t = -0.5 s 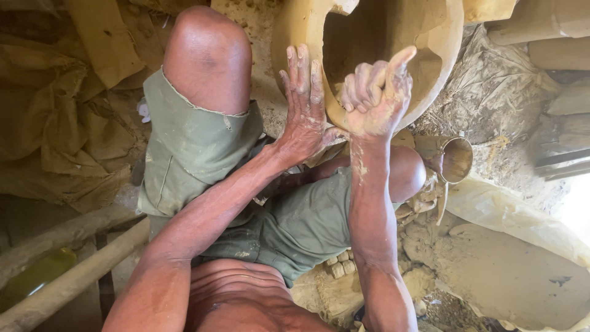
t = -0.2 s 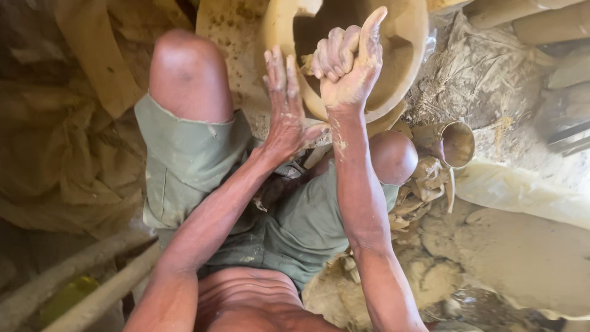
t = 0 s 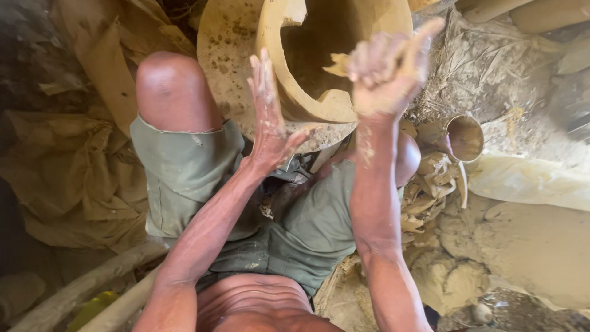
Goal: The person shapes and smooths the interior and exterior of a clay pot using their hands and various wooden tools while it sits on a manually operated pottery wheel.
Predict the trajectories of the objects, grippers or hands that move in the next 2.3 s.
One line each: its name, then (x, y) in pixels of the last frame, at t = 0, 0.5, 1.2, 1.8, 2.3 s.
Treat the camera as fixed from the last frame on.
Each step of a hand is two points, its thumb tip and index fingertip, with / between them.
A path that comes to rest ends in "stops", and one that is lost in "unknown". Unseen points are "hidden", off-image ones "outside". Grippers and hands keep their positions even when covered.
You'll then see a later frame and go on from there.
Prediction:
clay pot with three rim lugs: (332, 46) (353, 46) (353, 46) (343, 39) (347, 52)
thin clay-covered trimming knife: (348, 66) (382, 145) (463, 105) (416, 89) (373, 80)
left hand: (321, 127)/(266, 64) (375, 149)/(380, 132) (469, 230)/(496, 179) (305, 59)/(264, 18) (301, 63)/(278, 15)
right hand: (442, 35)/(393, 74) (474, 103)/(430, 142) (524, 108)/(496, 100) (521, 79)/(467, 91) (452, 30)/(402, 65)

